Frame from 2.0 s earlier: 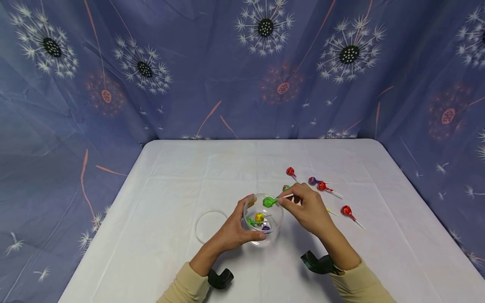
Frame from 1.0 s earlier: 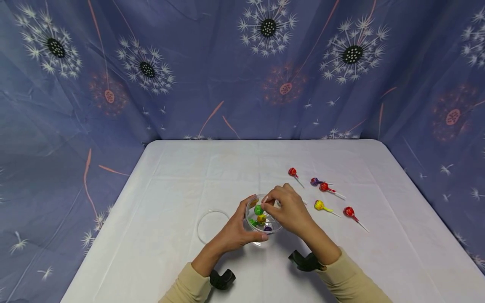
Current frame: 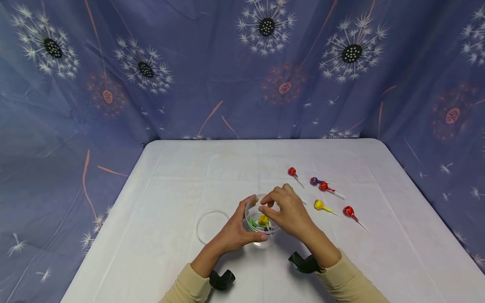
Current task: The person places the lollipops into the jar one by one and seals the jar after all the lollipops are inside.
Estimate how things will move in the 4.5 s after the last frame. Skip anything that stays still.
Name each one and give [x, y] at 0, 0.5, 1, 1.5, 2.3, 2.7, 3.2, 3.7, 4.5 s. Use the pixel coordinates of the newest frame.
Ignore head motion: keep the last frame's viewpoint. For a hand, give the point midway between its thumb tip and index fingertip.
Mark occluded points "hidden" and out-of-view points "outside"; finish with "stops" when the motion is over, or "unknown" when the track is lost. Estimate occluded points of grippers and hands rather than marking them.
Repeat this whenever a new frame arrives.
right hand: [265, 208] [278, 203] [309, 201] [325, 206] [362, 220] [363, 222] [364, 223] [366, 222] [364, 212]

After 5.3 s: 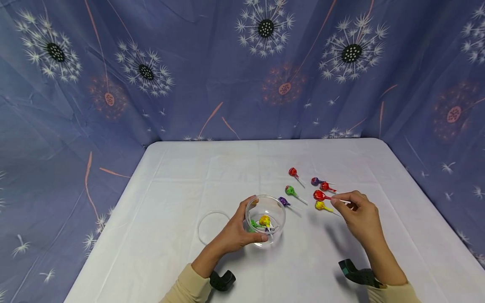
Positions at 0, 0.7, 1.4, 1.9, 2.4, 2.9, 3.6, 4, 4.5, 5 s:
red lollipop: [321, 196] [289, 196] [266, 206] [260, 210] [259, 213] [255, 217] stops
right hand: [337, 200] [303, 196] [277, 203] [268, 206] [264, 207] [264, 207] [281, 199] [297, 195] [325, 196] [338, 203]

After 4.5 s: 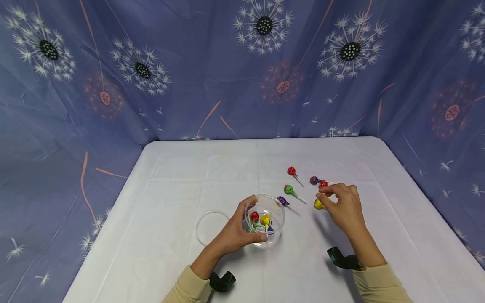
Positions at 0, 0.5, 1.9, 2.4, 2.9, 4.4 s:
yellow lollipop: [319, 205] [319, 205] [321, 205] [322, 204] [322, 205] [286, 197]
right hand: [324, 195] [337, 202] [338, 212] [339, 210] [340, 207] [304, 194]

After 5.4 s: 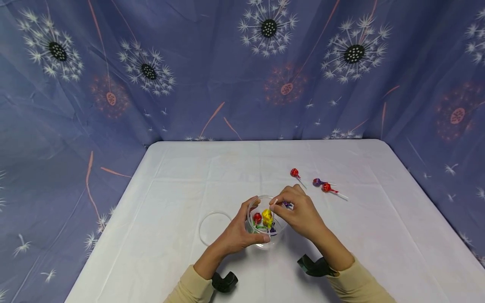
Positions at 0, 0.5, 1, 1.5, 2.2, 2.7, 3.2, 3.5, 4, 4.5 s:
yellow lollipop: [268, 215] [262, 220] [263, 229] stops
right hand: [275, 208] [269, 213] [270, 213] [295, 197] [328, 184] [340, 184] [345, 189] [345, 193] stops

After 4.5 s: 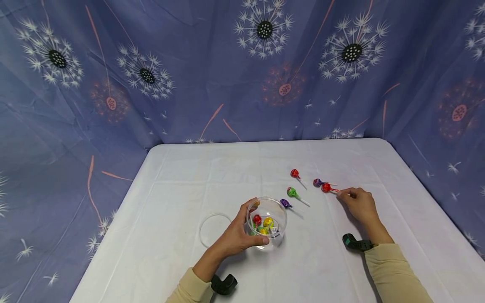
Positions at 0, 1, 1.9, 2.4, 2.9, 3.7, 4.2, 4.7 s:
red lollipop: [327, 189] [318, 183] [293, 192] [277, 199] [266, 207] [265, 223] stops
right hand: [347, 193] [335, 185] [311, 190] [294, 197] [280, 204] [269, 213] [282, 197] [302, 181]

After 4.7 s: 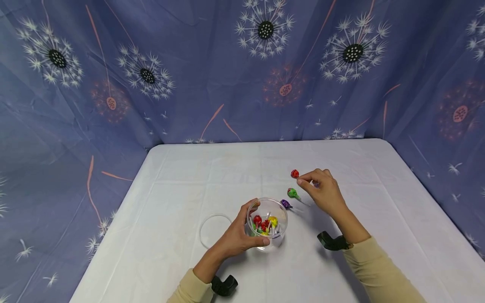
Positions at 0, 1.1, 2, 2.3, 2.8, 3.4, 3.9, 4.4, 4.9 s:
purple lollipop: [318, 183] [318, 183] [320, 183] [319, 183] [319, 183] [317, 185] [308, 183] [299, 186] [285, 196]
right hand: [303, 182] [330, 176] [334, 184] [335, 185] [335, 186] [333, 184] [324, 181] [315, 184] [300, 191]

